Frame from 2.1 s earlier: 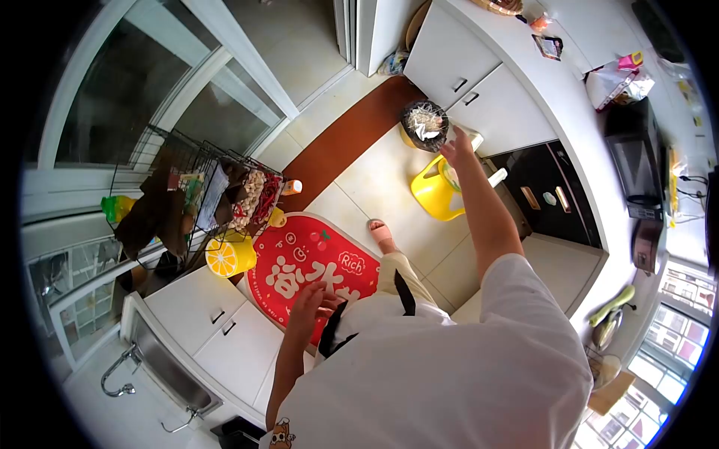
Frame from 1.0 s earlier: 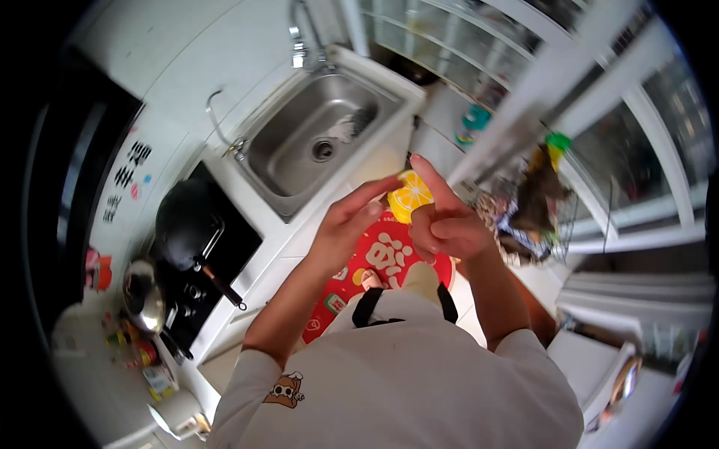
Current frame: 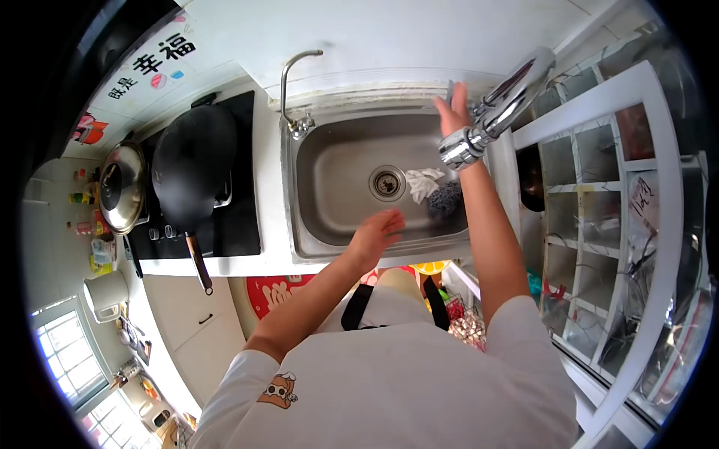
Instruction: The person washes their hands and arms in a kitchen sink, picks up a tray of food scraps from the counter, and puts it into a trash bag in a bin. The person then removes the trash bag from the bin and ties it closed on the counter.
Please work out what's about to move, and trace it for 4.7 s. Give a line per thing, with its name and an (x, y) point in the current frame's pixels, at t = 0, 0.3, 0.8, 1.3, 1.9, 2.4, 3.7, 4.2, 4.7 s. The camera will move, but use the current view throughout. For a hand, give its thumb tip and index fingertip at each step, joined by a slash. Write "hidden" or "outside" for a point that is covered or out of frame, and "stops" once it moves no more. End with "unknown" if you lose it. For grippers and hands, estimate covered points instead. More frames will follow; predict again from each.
left hand: (388, 211)/(398, 211) (393, 190)/(404, 189) (403, 166)/(411, 174) (396, 172)/(405, 176) (409, 170)/(417, 178) (404, 172)/(418, 169) (396, 172)/(412, 164) stops
right hand: (437, 103)/(463, 86) (425, 143)/(435, 124) (410, 190)/(402, 174) (419, 194)/(405, 180) (423, 186)/(408, 181) (424, 182)/(411, 173) (410, 179)/(395, 170) (411, 176)/(394, 166) (404, 176)/(391, 166)

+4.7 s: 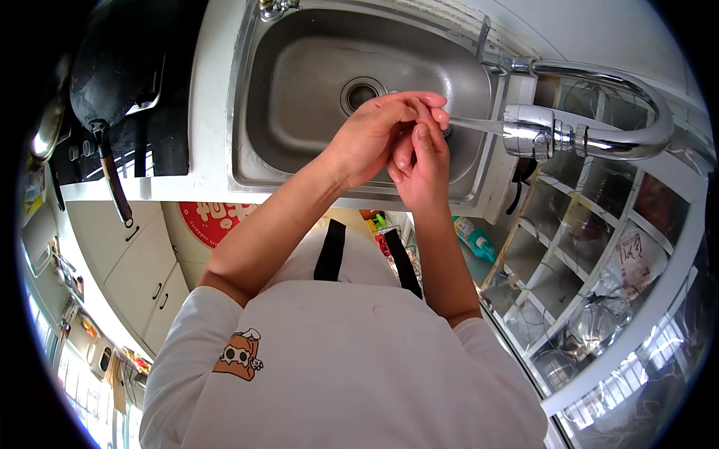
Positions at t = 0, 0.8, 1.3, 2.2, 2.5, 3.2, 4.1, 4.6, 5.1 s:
left hand: (413, 104)/(439, 105) (423, 108)/(446, 96) (428, 110)/(453, 104) (431, 101)/(458, 116) (446, 100)/(453, 114) (409, 101)/(422, 101) (397, 121)/(396, 128) (398, 108)/(405, 117) (420, 95)/(419, 99)
right hand: (425, 120)/(404, 95) (439, 121)/(414, 91) (446, 128)/(425, 97) (425, 132)/(427, 107) (422, 132)/(433, 104) (418, 141)/(412, 109) (438, 143)/(401, 127) (435, 139)/(410, 115) (426, 76)/(412, 78)

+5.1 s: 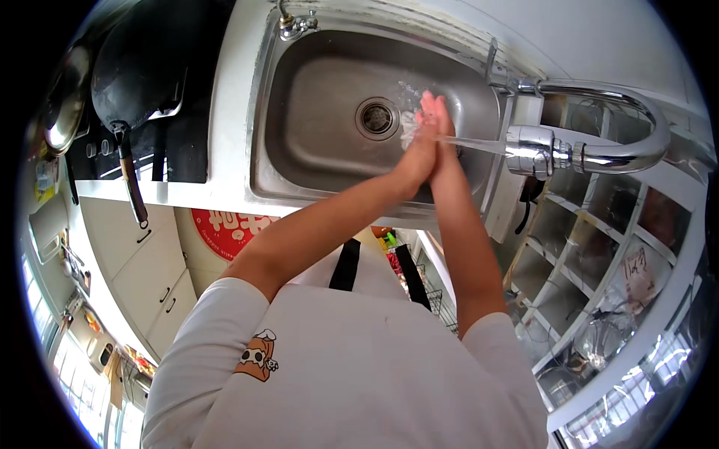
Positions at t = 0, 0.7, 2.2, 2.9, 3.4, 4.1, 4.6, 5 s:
white dishcloth: (402, 106) (402, 106) (402, 106) (402, 106) (402, 106) (402, 106) (372, 112) (436, 35)
left hand: (430, 117)/(430, 120) (389, 116)/(391, 131) (437, 116)/(433, 103) (458, 119)/(453, 118) (438, 114)/(439, 110) (365, 126)/(360, 119) (304, 131)/(311, 114) (301, 133)/(304, 122)
right hand: (436, 98)/(423, 99) (406, 133)/(411, 116) (420, 81)/(418, 86) (402, 108)/(407, 104) (342, 162)/(338, 144) (392, 108)/(401, 93) (372, 120)/(379, 101) (448, 52)/(462, 53)

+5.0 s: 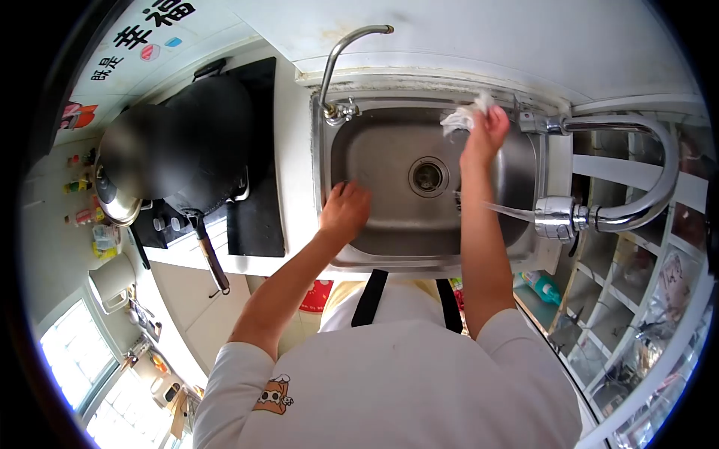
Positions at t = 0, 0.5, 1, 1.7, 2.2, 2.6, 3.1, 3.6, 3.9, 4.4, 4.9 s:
white dishcloth: (465, 116) (359, 117) (340, 144) (392, 137) (377, 229) (524, 212) (483, 258) (510, 236) (539, 229) (531, 230) (544, 259)
left hand: (364, 207)/(365, 196) (360, 210)/(359, 207) (352, 202)/(351, 200) (332, 179)/(336, 157) (330, 177)/(336, 160) (329, 176)/(338, 161) (353, 183)/(362, 165) (481, 214)/(472, 218) (505, 198)/(494, 191) (493, 198)/(487, 187) (492, 242)/(512, 234)
right hand: (478, 111)/(490, 107) (363, 111)/(370, 98) (335, 154)/(341, 141) (389, 132)/(397, 129) (385, 240)/(381, 232) (532, 221)/(526, 212) (477, 258)/(477, 248) (539, 251)/(531, 245) (546, 301)/(541, 295) (556, 293)/(547, 291) (527, 222)/(511, 213)

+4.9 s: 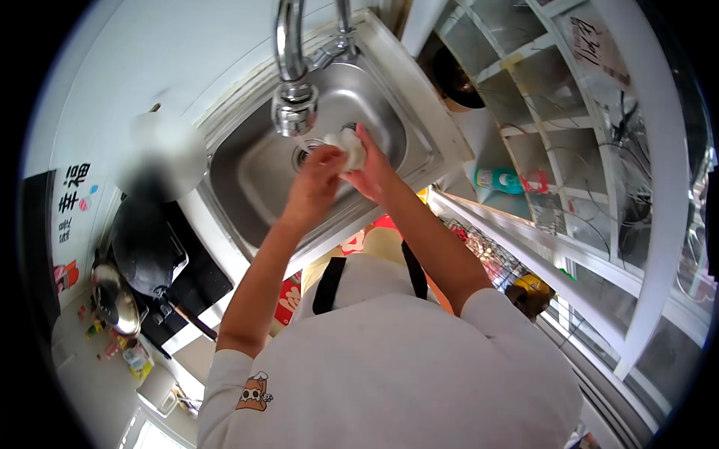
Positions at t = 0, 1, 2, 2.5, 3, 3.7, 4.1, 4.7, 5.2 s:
white dishcloth: (347, 149) hidden hidden hidden hidden hidden (227, 197) (253, 133) (269, 155)
left hand: (333, 172)/(340, 152) (273, 155)/(287, 143) (285, 246)/(272, 232) (263, 244)/(246, 225) (286, 230)/(281, 237) (232, 239)/(211, 230) (228, 233)/(210, 223) (250, 232)/(228, 218) (269, 161)/(281, 154)
right hand: (367, 131)/(349, 136) (282, 143)/(288, 135) (344, 207)/(339, 197) (280, 242)/(281, 240) (391, 169)/(391, 165) (249, 246)/(248, 229) (223, 187)/(224, 189) (262, 115)/(260, 116) (285, 119)/(284, 123)

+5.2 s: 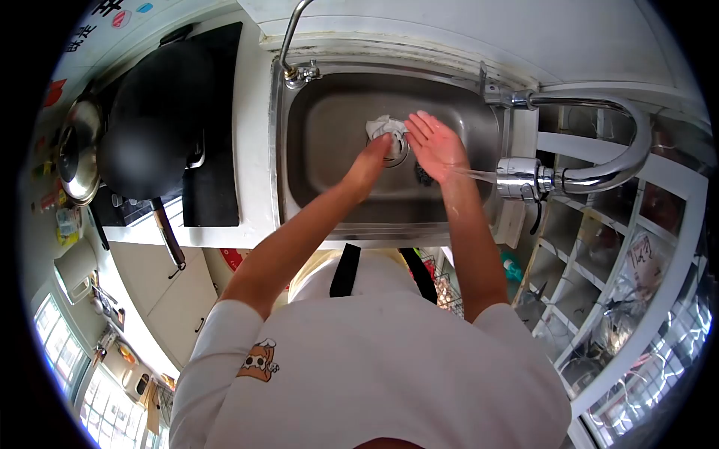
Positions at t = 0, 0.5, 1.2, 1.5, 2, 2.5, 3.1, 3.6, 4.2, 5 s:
white dishcloth: (385, 131) (391, 136) (389, 132) (408, 142) (384, 150) (409, 134) (425, 142) (376, 132) (317, 124) (317, 124)
left hand: (386, 139)/(392, 137) (435, 132)/(434, 130) (386, 134)/(377, 124) (411, 132)/(411, 135) (383, 123)/(400, 131) (416, 127)/(434, 129) (417, 131)/(439, 132) (421, 132)/(440, 135) (357, 126)/(346, 112) (413, 127)/(407, 123)
right hand: (432, 118)/(417, 113) (427, 135)/(423, 127) (403, 139)/(412, 130) (415, 123)/(410, 121) (364, 161)/(370, 141) (407, 142)/(424, 119) (423, 121)/(435, 108) (431, 130)/(431, 128) (369, 117)/(376, 115) (382, 121)/(380, 116)

